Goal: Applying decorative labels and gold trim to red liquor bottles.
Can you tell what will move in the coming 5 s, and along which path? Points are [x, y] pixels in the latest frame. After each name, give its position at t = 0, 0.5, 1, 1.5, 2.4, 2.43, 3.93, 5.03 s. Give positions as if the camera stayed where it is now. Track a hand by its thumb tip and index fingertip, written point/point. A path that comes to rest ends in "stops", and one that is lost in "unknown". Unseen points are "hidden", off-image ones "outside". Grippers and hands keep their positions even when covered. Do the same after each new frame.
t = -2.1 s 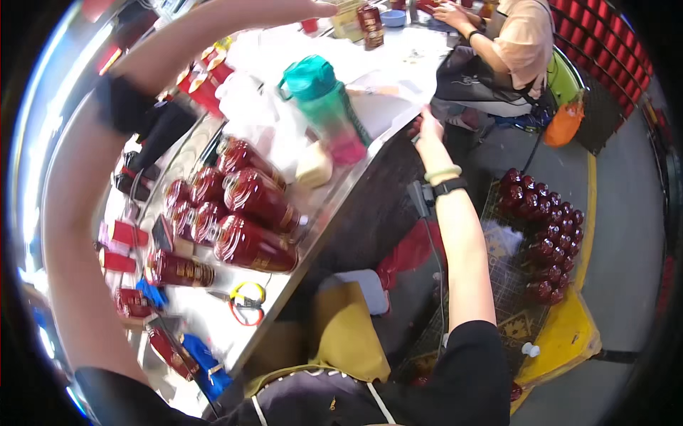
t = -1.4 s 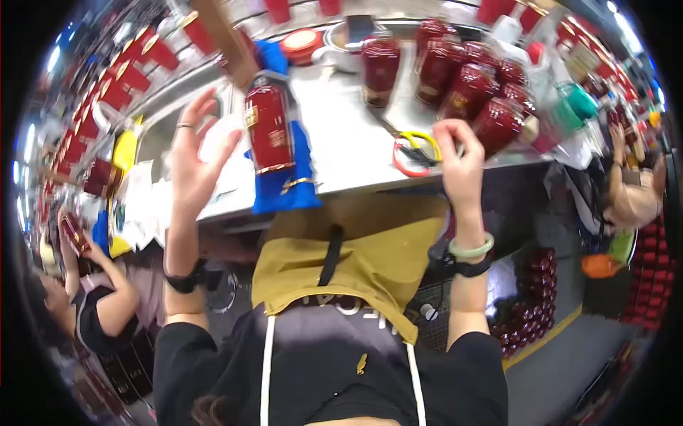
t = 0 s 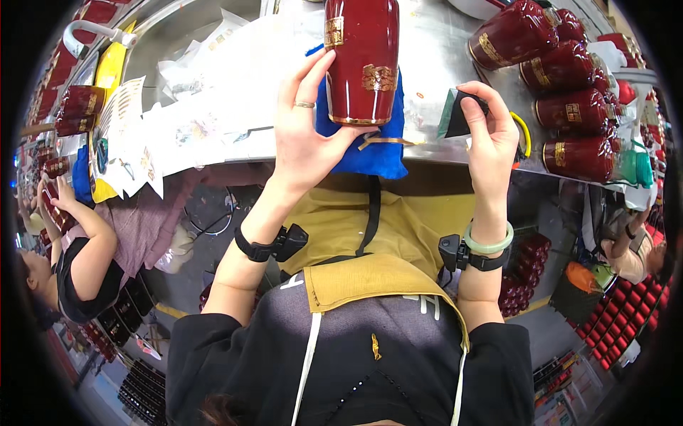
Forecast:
red liquor bottle with gold decals: [362, 55] [361, 59] [362, 60] [361, 71] [367, 54] stops
black squeegee with teal edge: [461, 114] [460, 126] [454, 134] [421, 143] [449, 178] [450, 177] [448, 124] [448, 124]
scissors with orange and yellow handles: [520, 136] [520, 136] [520, 136] [520, 136] [520, 136] [520, 136] [523, 148] [358, 231]
thin gold trim strip: [384, 141] [384, 141] [384, 141] [384, 141] [391, 168] [391, 167] [351, 146] [349, 144]
left hand: [368, 122]/[332, 52] [356, 121]/[325, 61] [349, 117]/[323, 61] [355, 123]/[327, 62] [369, 169]/[364, 145] [367, 165]/[362, 144] [310, 157]/[309, 149] [302, 164]/[299, 151]
right hand: [463, 101]/[461, 90] [468, 109]/[460, 99] [463, 118]/[455, 106] [391, 146]/[405, 129] [415, 178]/[417, 168] [417, 176]/[419, 167] [518, 165]/[528, 147] [346, 263]/[366, 246]

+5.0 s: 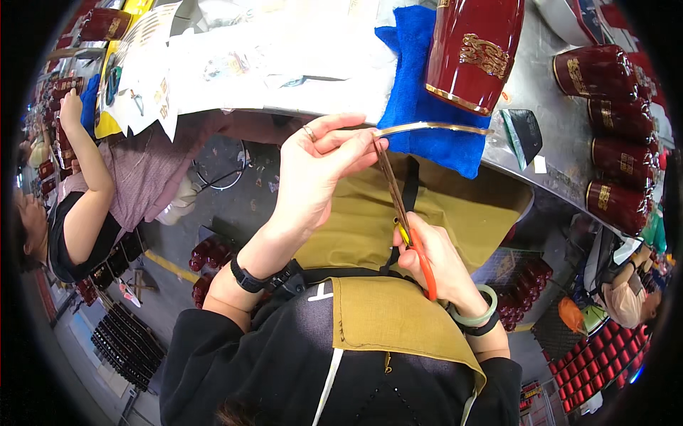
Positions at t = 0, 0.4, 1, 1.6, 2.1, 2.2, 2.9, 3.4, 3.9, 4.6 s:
scissors with orange and yellow handles: [406, 226] [403, 225] [401, 220] [528, 198] [555, 157] [555, 164] [557, 138] stops
thin gold trim strip: [431, 126] [431, 126] [431, 123] [339, 52] stops
left hand: [365, 134]/[358, 117] [365, 134]/[358, 118] [361, 134]/[355, 113] [279, 17]/[281, 12] outside outside outside [456, 69]/[435, 51] [460, 107]/[442, 94] [425, 104]/[428, 31]
right hand: [383, 258]/[406, 242] [379, 255]/[402, 243] [378, 252]/[400, 245] [513, 213]/[502, 204] [545, 163]/[558, 166] [545, 167]/[559, 171] [556, 140]/[569, 132] [474, 80]/[491, 70] [473, 108]/[485, 106] [466, 117]/[474, 118]

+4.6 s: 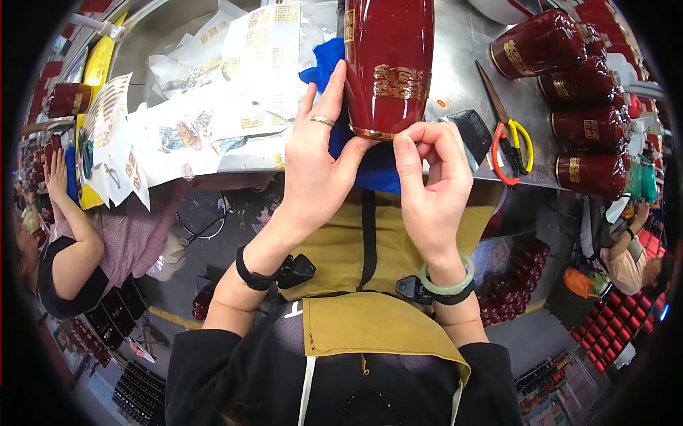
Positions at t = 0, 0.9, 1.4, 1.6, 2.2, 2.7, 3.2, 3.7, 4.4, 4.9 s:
scissors with orange and yellow handles: [506, 130] [506, 130] [506, 130] [506, 130] [506, 130] [506, 130] [506, 130] [506, 130] [516, 139] [535, 181]
left hand: [358, 135]/[341, 66] [375, 137]/[335, 66] [377, 134]/[335, 65] [378, 137]/[334, 64] [379, 137]/[332, 65] [376, 138]/[333, 65] [371, 138]/[332, 66] [226, 119]/[202, 80] [214, 61]/[210, 51] [210, 59]/[206, 45]
right hand: [394, 141]/[404, 140] [394, 136]/[421, 104] [393, 137]/[414, 109] [387, 140]/[412, 112] [389, 144]/[415, 109] [386, 146]/[415, 109] [389, 148]/[418, 109] [461, 164]/[459, 152] [516, 164]/[527, 141] [494, 179]/[504, 177]

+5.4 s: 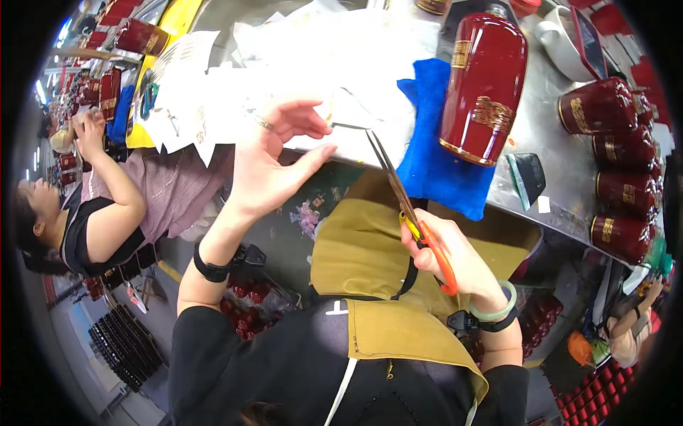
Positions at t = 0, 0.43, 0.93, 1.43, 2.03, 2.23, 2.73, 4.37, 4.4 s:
scissors with orange and yellow handles: [412, 222] [379, 228] [372, 228] [371, 227] [375, 225] [378, 225] [381, 221] [565, 186] [565, 186]
thin gold trim strip: [339, 106] [336, 113] [340, 117] [341, 121] [342, 125] [342, 125] [343, 122] [367, 104] [367, 104]
left hand: [327, 149]/[318, 103] [306, 157]/[294, 124] [299, 164]/[281, 127] [300, 169]/[283, 129] [296, 176]/[282, 130] [297, 175]/[284, 132] [297, 172]/[285, 134] [334, 92]/[318, 49] [342, 95]/[325, 52]
right hand: [398, 263]/[412, 245] [374, 249]/[387, 254] [366, 247]/[383, 251] [364, 249]/[379, 253] [367, 250]/[386, 250] [370, 253]/[389, 249] [372, 251]/[391, 245] [522, 174]/[534, 163] [510, 171]/[521, 160]

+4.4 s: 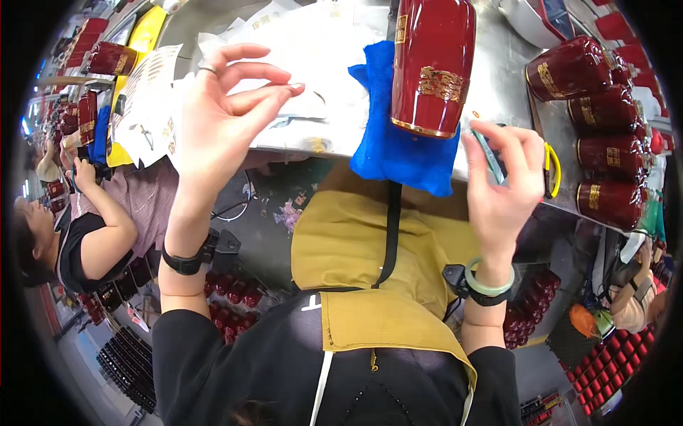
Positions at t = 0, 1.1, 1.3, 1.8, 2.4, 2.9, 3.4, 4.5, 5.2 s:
red liquor bottle with gold decals: [432, 62] [432, 62] [432, 62] [432, 62] [424, 75] stops
left hand: [280, 90]/[262, 52] [290, 124]/[258, 81] [314, 128]/[283, 77] [357, 124]/[342, 59] [410, 135]/[379, 51] [406, 138]/[378, 55] [414, 135]/[382, 55] stops
right hand: [468, 140]/[478, 126] [316, 124]/[315, 114] [335, 133]/[342, 122] [427, 146]/[429, 144] [424, 140]/[436, 138] [421, 135]/[451, 116] stops

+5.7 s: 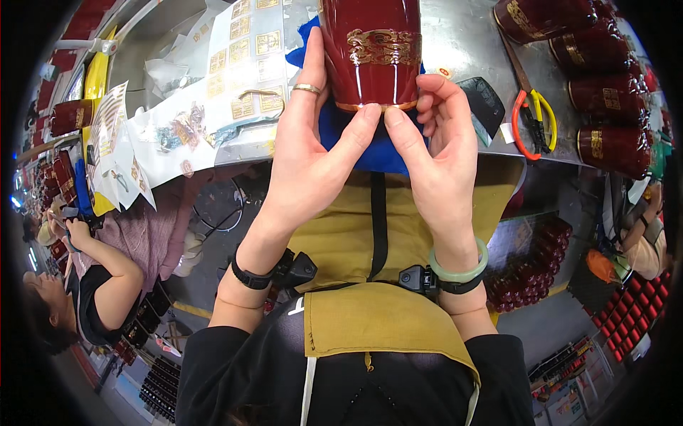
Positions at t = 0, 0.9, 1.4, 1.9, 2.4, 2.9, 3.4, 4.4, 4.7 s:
black squeegee with teal edge: [483, 105] [483, 105] [483, 105] [475, 103] [512, 108] [431, 123] [431, 124] [473, 126] [485, 132]

